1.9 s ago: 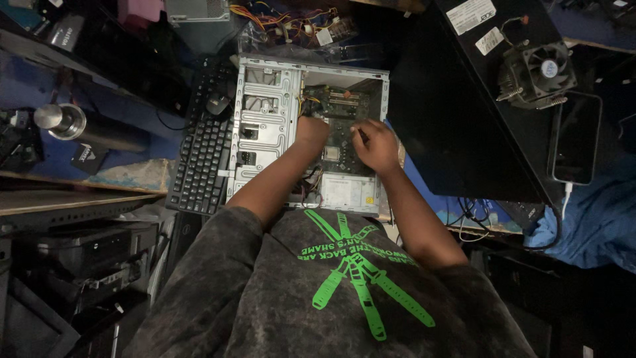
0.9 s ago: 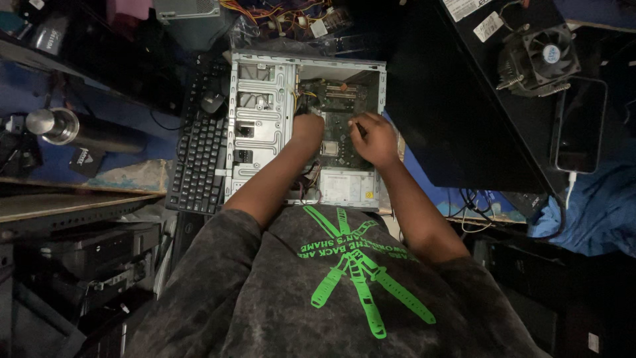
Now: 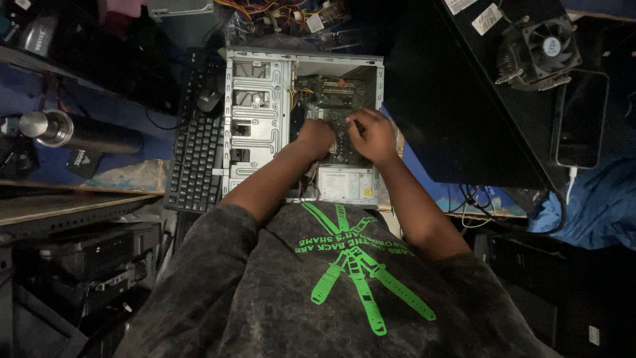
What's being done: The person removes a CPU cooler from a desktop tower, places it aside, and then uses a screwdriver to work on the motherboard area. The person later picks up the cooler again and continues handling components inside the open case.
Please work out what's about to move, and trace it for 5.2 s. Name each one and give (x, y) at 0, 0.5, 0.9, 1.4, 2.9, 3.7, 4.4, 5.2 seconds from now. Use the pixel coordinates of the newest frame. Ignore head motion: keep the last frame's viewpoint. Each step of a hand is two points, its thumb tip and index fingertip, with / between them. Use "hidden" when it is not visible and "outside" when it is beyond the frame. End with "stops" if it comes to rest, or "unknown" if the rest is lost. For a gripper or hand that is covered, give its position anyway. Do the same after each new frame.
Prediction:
left hand: (323, 153)/(320, 144) (325, 143)/(324, 141) (327, 141)/(326, 140) (313, 126)/(312, 128) (317, 134)/(318, 134) (309, 129)/(311, 124) (310, 130)/(312, 126) (323, 131)/(321, 134)

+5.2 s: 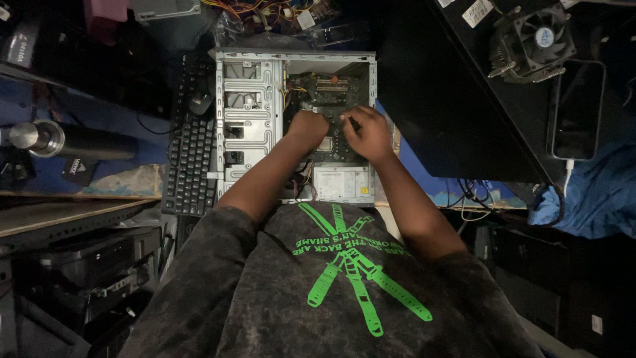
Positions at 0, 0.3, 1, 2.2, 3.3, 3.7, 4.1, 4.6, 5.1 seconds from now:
left hand: (318, 129)/(317, 131) (328, 125)/(323, 128) (329, 127)/(324, 127) (323, 148)/(323, 138) (321, 141)/(325, 131) (315, 125)/(316, 126) (294, 110)/(298, 94) (288, 108)/(286, 95) (288, 105)/(284, 96)
right hand: (344, 120)/(345, 116) (345, 120)/(346, 116) (346, 119)/(346, 116) (346, 118)/(346, 117) (345, 119)/(345, 117) (344, 119)/(345, 116) (338, 124)/(338, 120) (311, 137)/(309, 133) (316, 133)/(316, 132)

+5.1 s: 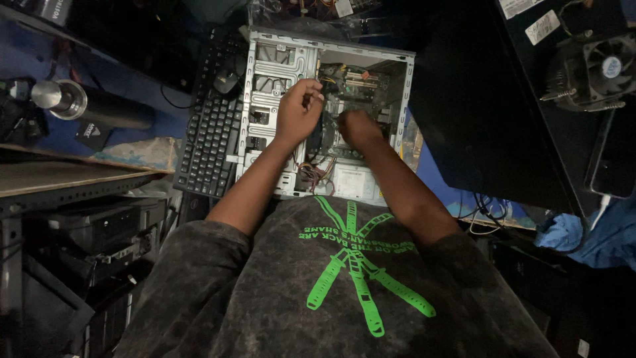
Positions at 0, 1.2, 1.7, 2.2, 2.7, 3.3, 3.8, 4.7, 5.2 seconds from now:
left hand: (320, 97)/(318, 87) (321, 100)/(320, 90) (319, 99)/(320, 87) (320, 99)/(320, 88) (319, 99)/(320, 88) (320, 101)/(320, 88) (353, 137)/(363, 131) (335, 123)/(338, 119) (336, 132)/(339, 130)
right hand: (341, 128)/(341, 127) (339, 129)/(344, 129) (344, 149)/(344, 136) (343, 147)/(344, 128) (365, 144)/(361, 137) (382, 114)/(381, 109) (384, 114)/(384, 108) stops

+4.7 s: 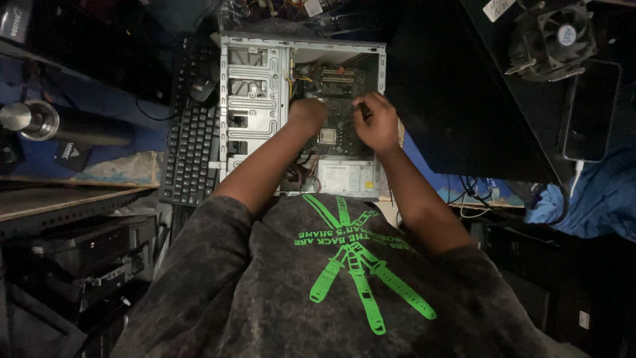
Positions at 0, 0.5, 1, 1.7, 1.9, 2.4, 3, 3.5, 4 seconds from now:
left hand: (314, 120)/(316, 117) (316, 129)/(319, 127) (334, 117)/(330, 122) (335, 110)/(333, 114) (331, 117)/(329, 115) (323, 126)/(318, 119) (324, 126)/(315, 121) (322, 129)/(311, 129) (319, 129)/(314, 129)
right hand: (360, 110)/(357, 102) (359, 111)/(358, 103) (359, 110)/(359, 101) (361, 109)/(360, 103) (363, 110)/(362, 104) (364, 111)/(363, 103) (361, 112)/(360, 103) (346, 126)/(344, 123) (343, 131)/(346, 128)

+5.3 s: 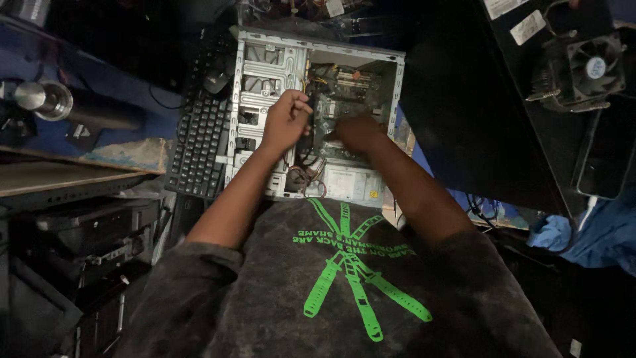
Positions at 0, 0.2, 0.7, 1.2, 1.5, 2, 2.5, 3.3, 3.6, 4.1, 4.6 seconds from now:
right hand: (342, 139)/(330, 138) (338, 142)/(342, 135) (358, 126)/(354, 117) (362, 119)/(359, 111) (362, 121)/(361, 113) (359, 124)/(360, 116) (359, 128)/(361, 122) (363, 124)/(366, 122) stops

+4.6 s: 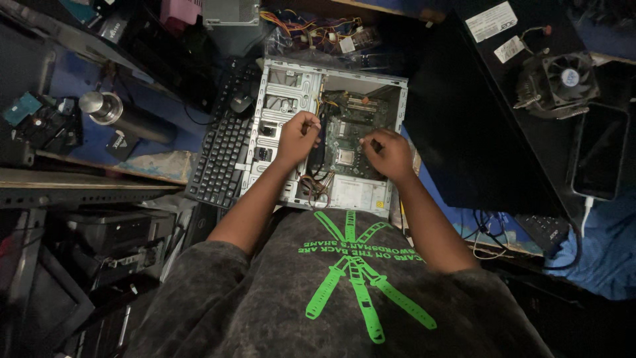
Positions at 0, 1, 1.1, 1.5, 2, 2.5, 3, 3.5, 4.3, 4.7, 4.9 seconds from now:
yellow screwdriver: hidden (401, 168) (401, 168) (398, 157) (411, 149) (326, 163) (405, 207) (435, 220) (442, 240) (392, 193) (385, 186)
left hand: (318, 126)/(317, 124) (293, 156)/(291, 150) (292, 158)/(292, 151) (268, 150)/(261, 141) (256, 169)/(247, 163) (329, 197)/(338, 180) (353, 205)/(361, 197) (373, 214)/(390, 204) (330, 168)/(332, 158) (333, 175)/(333, 164) (337, 175)/(337, 166)
right hand: (364, 143)/(366, 141) (423, 173)/(422, 171) (402, 201)/(407, 200) (397, 201)/(404, 196) (409, 196)/(408, 199) (347, 213)/(348, 209) (442, 229)/(441, 198) (458, 230)/(457, 221) (421, 222)/(419, 215) (394, 196)/(386, 182) (391, 194)/(383, 179)

